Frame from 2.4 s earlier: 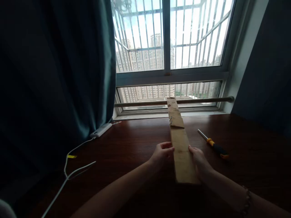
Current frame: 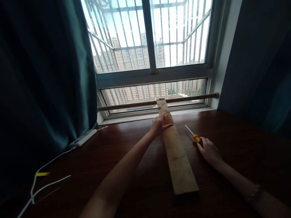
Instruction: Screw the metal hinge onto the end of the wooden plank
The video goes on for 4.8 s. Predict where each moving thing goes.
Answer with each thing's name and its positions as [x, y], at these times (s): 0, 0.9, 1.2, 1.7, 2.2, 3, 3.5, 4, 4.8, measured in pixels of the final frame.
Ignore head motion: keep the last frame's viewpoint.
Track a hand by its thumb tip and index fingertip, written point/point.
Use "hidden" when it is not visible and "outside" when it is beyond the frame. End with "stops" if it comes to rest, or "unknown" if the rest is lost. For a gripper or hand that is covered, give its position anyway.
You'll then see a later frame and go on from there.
black and yellow screwdriver: [197, 139] [187, 123] [169, 98] [170, 109] [169, 110] [165, 110] [165, 109] [167, 110] [168, 110]
small wooden piece: [167, 119] [152, 127] [148, 129] [147, 128] stops
right hand: [198, 143]/[199, 140] [197, 127]/[189, 120] [174, 103]/[173, 95] [169, 106]/[171, 111] [168, 108]/[171, 113] [163, 112]/[166, 111] [163, 110]/[166, 106] [163, 110]/[168, 107] [166, 109]/[171, 109]

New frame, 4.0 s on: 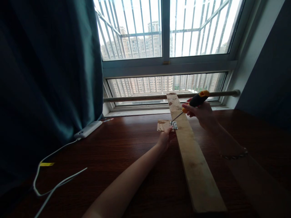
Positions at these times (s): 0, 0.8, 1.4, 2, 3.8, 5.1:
left hand: [173, 127]/[175, 127] [170, 126]/[173, 137] [170, 126]/[170, 134] [170, 126]/[171, 136] [171, 127]/[172, 130] [171, 127]/[173, 130]

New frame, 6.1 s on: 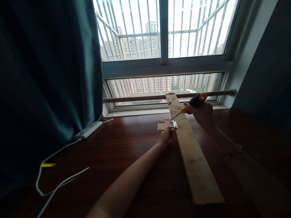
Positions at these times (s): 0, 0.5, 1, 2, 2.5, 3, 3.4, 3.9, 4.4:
black and yellow screwdriver: [188, 107] [189, 107] [188, 107] [188, 107] [189, 106] [189, 107] [190, 106] [207, 108] [196, 132]

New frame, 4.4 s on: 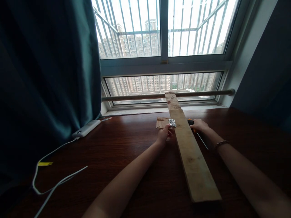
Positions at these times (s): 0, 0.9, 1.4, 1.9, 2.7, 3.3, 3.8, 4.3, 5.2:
small wooden piece: [162, 123] [162, 124] [162, 124] [162, 124] [162, 124] [162, 123] [163, 124] [162, 124] [113, 139]
left hand: [170, 125]/[172, 128] [170, 124]/[173, 128] [170, 125]/[173, 127] [170, 125]/[173, 127] [171, 124]/[173, 127] [173, 124]/[172, 127] [172, 124]/[173, 125] [173, 124]/[172, 127] [118, 138]/[110, 139]
right hand: [189, 127]/[193, 125] [171, 126]/[171, 123] [171, 125]/[171, 124] [170, 125]/[171, 124] [173, 119]/[174, 118] [170, 121]/[170, 120] [170, 121]/[170, 119] [169, 117]/[171, 116] [153, 144]/[152, 138]

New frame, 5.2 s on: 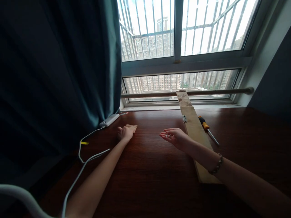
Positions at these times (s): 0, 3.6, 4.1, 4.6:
metal screws: [167, 135] [139, 126] stops
left hand: [135, 129]/[128, 129] [177, 117]/[180, 119] [180, 118]/[184, 121] [185, 118]/[185, 121]

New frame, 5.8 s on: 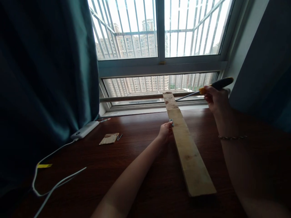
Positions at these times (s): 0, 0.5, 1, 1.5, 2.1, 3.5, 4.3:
black and yellow screwdriver: [206, 90] [187, 100] [185, 101] [182, 101] [183, 101] [182, 102] [184, 100]
right hand: [202, 87]/[206, 90] [184, 98]/[190, 97] [182, 100]/[188, 98] [176, 102]/[183, 100] [178, 102]/[181, 99] [179, 100]/[184, 92] [181, 98]/[186, 90]

